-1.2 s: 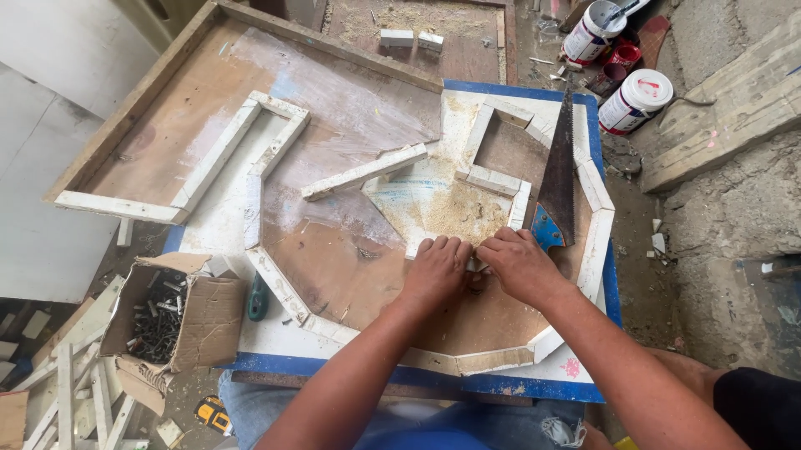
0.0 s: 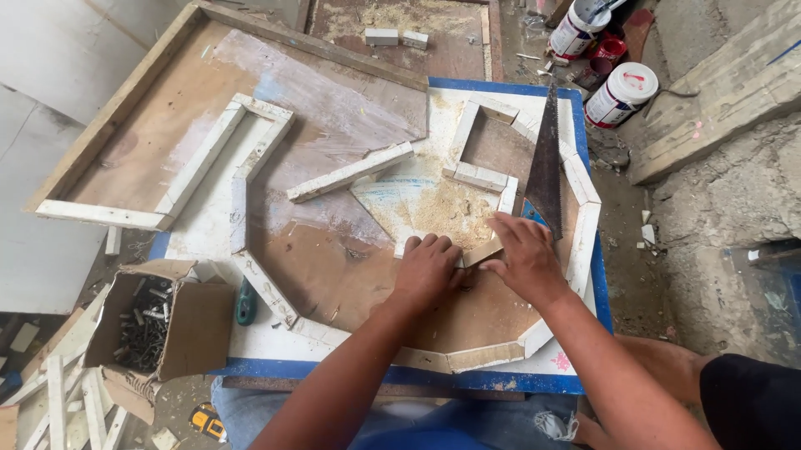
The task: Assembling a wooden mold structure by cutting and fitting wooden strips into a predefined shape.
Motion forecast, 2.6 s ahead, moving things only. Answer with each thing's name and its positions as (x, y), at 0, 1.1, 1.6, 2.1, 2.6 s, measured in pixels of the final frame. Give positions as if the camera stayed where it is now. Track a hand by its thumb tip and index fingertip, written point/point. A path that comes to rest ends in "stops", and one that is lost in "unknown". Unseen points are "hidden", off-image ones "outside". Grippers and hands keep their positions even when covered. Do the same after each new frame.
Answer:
left hand: (461, 271)/(454, 262) (460, 270)/(454, 262) (455, 267)/(453, 252) (405, 261)/(407, 249) (405, 257)/(401, 254)
right hand: (485, 267)/(486, 227) (494, 255)/(489, 236) (471, 274)/(457, 257) (469, 287)/(457, 267) (469, 288)/(457, 261)

